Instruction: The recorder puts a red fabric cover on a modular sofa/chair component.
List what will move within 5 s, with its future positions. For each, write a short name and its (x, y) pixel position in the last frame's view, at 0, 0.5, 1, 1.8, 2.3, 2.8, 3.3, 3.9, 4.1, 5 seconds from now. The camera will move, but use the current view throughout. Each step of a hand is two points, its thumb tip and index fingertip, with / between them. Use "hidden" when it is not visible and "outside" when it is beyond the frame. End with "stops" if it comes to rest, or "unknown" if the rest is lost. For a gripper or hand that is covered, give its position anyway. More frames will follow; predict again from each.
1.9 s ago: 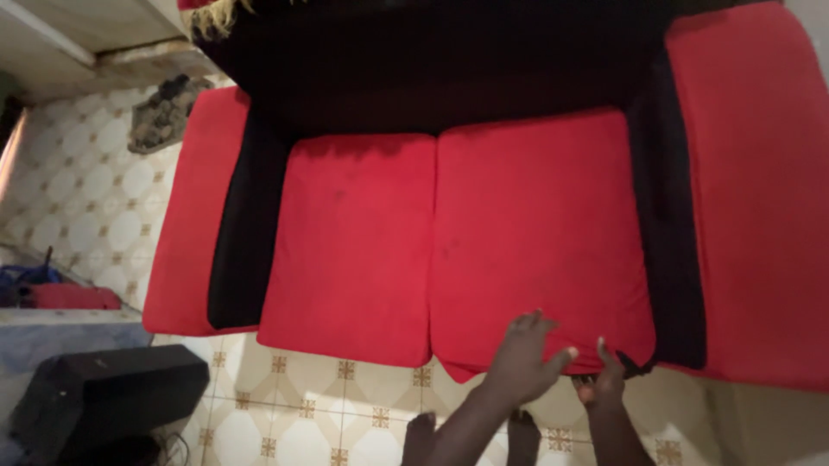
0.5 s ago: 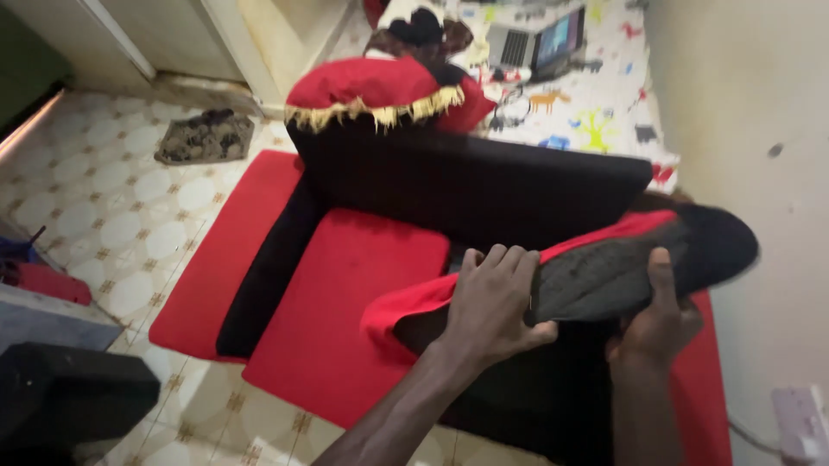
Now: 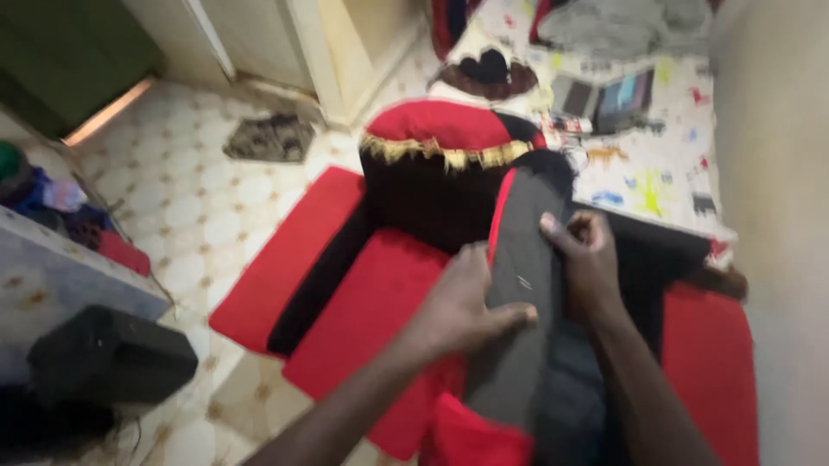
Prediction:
grey foam seat cushion: (522, 291) (458, 253) (441, 221) (443, 209) (459, 254) (490, 248) (419, 255) (458, 259) (458, 261) (445, 261)
red and black fabric cushion cover: (482, 421) (463, 343) (457, 298) (473, 266) (503, 309) (529, 288) (463, 302) (503, 306) (501, 303) (490, 307)
left hand: (534, 320)/(492, 258) (460, 256)/(413, 217) (430, 206)/(391, 186) (420, 210)/(403, 190) (583, 317)/(527, 275) (597, 315)/(565, 289) (481, 301)/(453, 283) (504, 287)/(467, 271) (500, 285)/(461, 276) (504, 291)/(461, 280)
right hand: (554, 213)/(568, 226) (457, 202)/(462, 191) (437, 194)/(425, 175) (436, 183)/(418, 167) (460, 216)/(445, 206) (458, 204)/(434, 217) (425, 231)/(409, 226) (486, 246)/(474, 244) (485, 253)/(474, 249) (490, 267)/(463, 233)

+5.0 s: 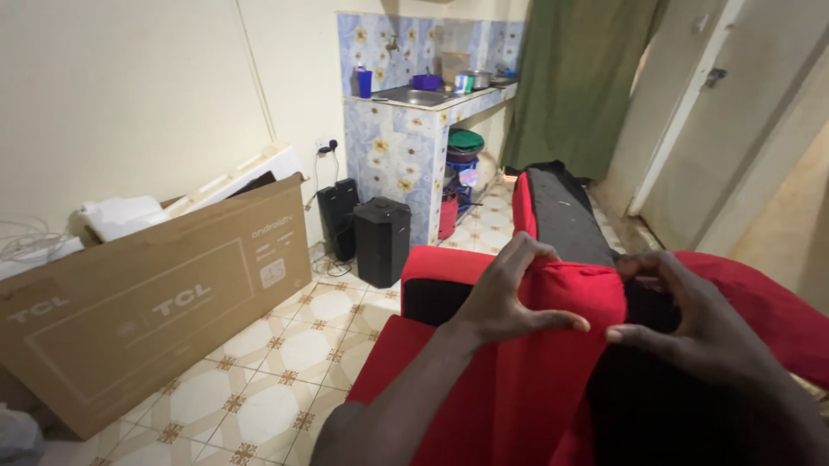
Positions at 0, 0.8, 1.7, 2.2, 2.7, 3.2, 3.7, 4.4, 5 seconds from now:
grey foam seat cushion: (565, 239) (558, 239) (566, 245) (569, 252) (577, 249) (573, 252) (580, 251) stops
left hand: (582, 331)/(556, 264) (562, 330)/(521, 272) (565, 306)/(513, 288) (573, 333)/(530, 298) (570, 309)/(529, 296) (566, 307)/(524, 294) (571, 333)/(534, 280) (560, 354)/(536, 287) (557, 364)/(544, 283)
right hand: (608, 335)/(623, 275) (574, 323)/(606, 292) (584, 303)/(621, 300) (588, 328)/(616, 314) (599, 313)/(617, 315) (597, 315)/(611, 311) (581, 335)/(614, 291) (578, 350)/(604, 304) (580, 353)/(584, 286)

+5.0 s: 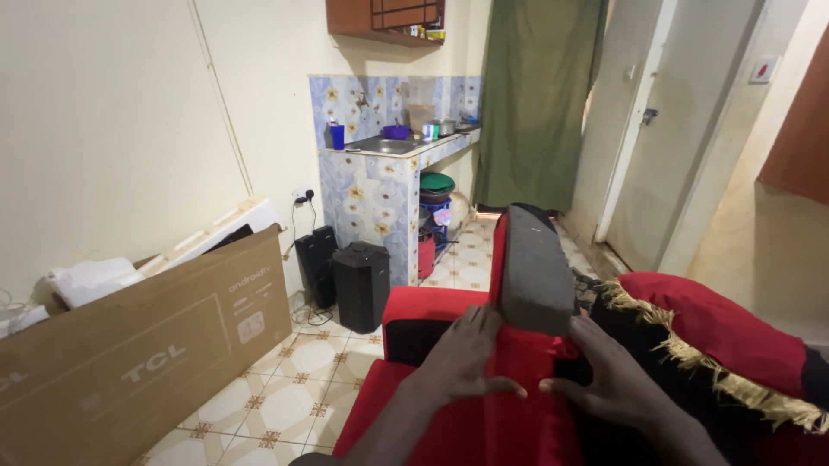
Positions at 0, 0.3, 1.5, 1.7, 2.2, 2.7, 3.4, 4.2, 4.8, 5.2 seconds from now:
grey foam seat cushion: (535, 287) (531, 296) (536, 288) (523, 288) (534, 305) (539, 338) (533, 336) (506, 304) (481, 288) (468, 277)
red and black fabric cushion cover: (528, 395) (526, 405) (529, 398) (527, 403) (516, 400) (526, 399) (534, 397) (462, 370) (515, 371) (502, 373)
left hand: (525, 397)/(506, 319) (530, 400)/(501, 338) (537, 397)/(501, 327) (557, 374)/(492, 298) (492, 345)/(478, 277) (488, 360)/(486, 286) (510, 362)/(511, 325) (551, 396)/(558, 359) (502, 341)/(496, 318) (471, 326)/(466, 296)
right hand: (545, 384)/(542, 319) (546, 385)/(538, 336) (538, 387)/(533, 328) (543, 349)/(593, 277) (543, 353)/(571, 285) (548, 373)/(564, 311) (566, 381)/(585, 301) (571, 360)/(594, 295) (592, 365)/(609, 302) (546, 380)/(577, 319)

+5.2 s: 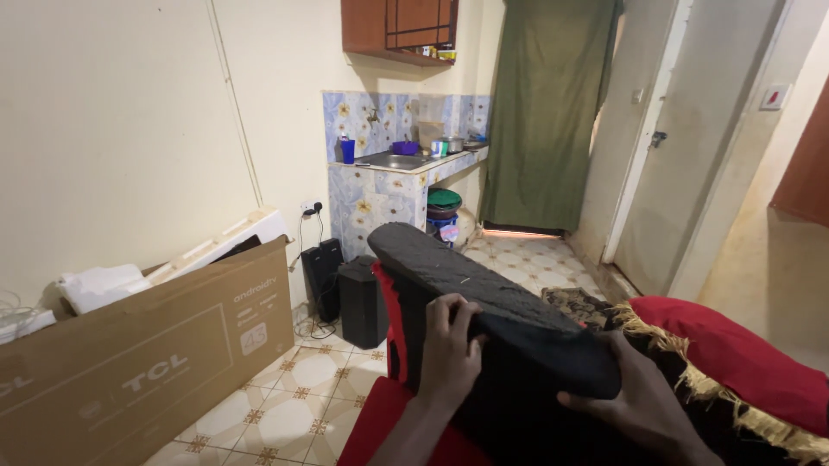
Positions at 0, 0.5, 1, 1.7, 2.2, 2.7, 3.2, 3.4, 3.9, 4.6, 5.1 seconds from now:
grey foam seat cushion: (479, 291) (485, 292) (514, 292) (532, 291) (526, 290) (533, 291) (556, 294) (573, 296) (566, 291) (565, 291) (560, 295)
red and black fabric cushion cover: (512, 388) (506, 381) (535, 389) (555, 389) (552, 394) (553, 389) (568, 392) (586, 399) (570, 412) (570, 418) (579, 392)
left hand: (482, 340)/(477, 310) (461, 321)/(458, 301) (495, 326)/(485, 308) (543, 406)/(519, 320) (524, 365)/(529, 333) (514, 334)/(515, 331) (544, 341)/(539, 324) (577, 399)/(562, 332) (563, 394)/(586, 325) (566, 392)/(575, 344) (549, 361)/(557, 341)
right hand: (556, 397)/(587, 336) (561, 417)/(561, 327) (548, 418)/(564, 332) (577, 429)/(590, 334) (576, 434)/(575, 344) (574, 423)/(593, 340) (595, 403)/(610, 334) (615, 414)/(637, 328) (591, 414)/(606, 328) (616, 420)/(620, 361) (594, 381)/(601, 339)

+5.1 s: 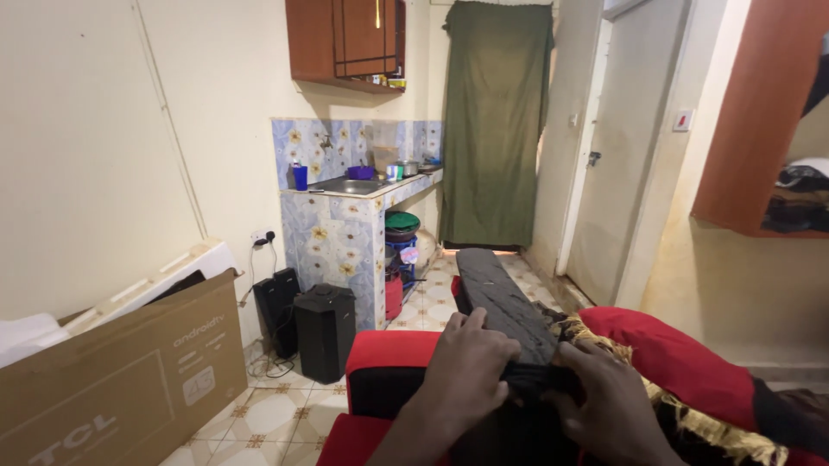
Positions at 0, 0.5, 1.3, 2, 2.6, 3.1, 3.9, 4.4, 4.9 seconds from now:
red and black fabric cushion cover: (531, 414) (521, 412) (529, 406) (513, 413) (510, 424) (519, 428) (508, 441) (504, 441) (493, 453)
left hand: (501, 385)/(507, 364) (523, 418)/(498, 357) (534, 425)/(495, 373) (507, 414)/(479, 381) (511, 415)/(480, 378) (517, 451)/(484, 368) (511, 436)/(498, 372) (512, 426)/(493, 350) (511, 426)/(487, 348)
right hand: (545, 401)/(548, 358) (539, 394)/(556, 359) (562, 419)/(548, 359) (533, 420)/(514, 384) (539, 421)/(525, 381) (538, 435)/(529, 366) (527, 418)/(529, 384) (521, 424)/(519, 379) (527, 401)/(532, 366)

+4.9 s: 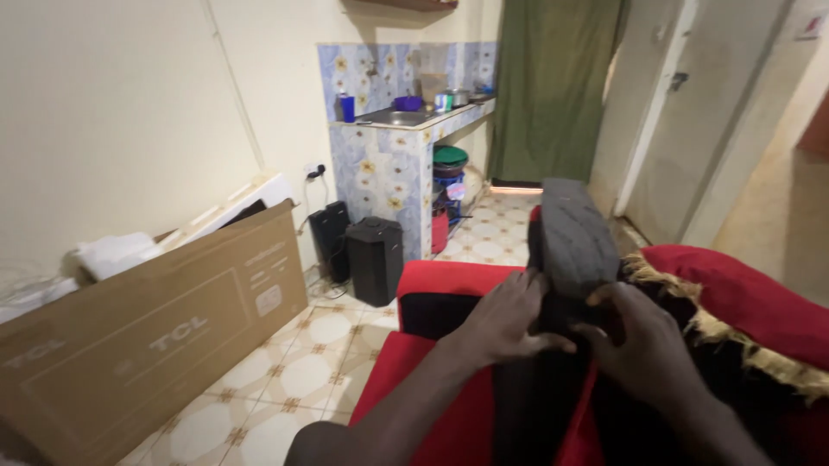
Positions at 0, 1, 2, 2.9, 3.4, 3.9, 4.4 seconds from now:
grey foam seat cushion: (578, 252) (567, 258) (562, 247) (594, 270) (569, 261) stops
red and black fabric cushion cover: (551, 375) (554, 388) (552, 379) (564, 408) (555, 399) stops
left hand: (573, 353)/(552, 278) (567, 365)/(536, 278) (570, 345)/(544, 272) (568, 399)/(559, 310) (557, 376)/(547, 297) (555, 364)/(553, 321) (559, 383)/(561, 302)
right hand: (591, 331)/(601, 298) (587, 345)/(605, 302) (591, 337)/(603, 296) (600, 366)/(599, 324) (585, 350)/(591, 303) (582, 353)/(583, 326) (577, 374)/(581, 317)

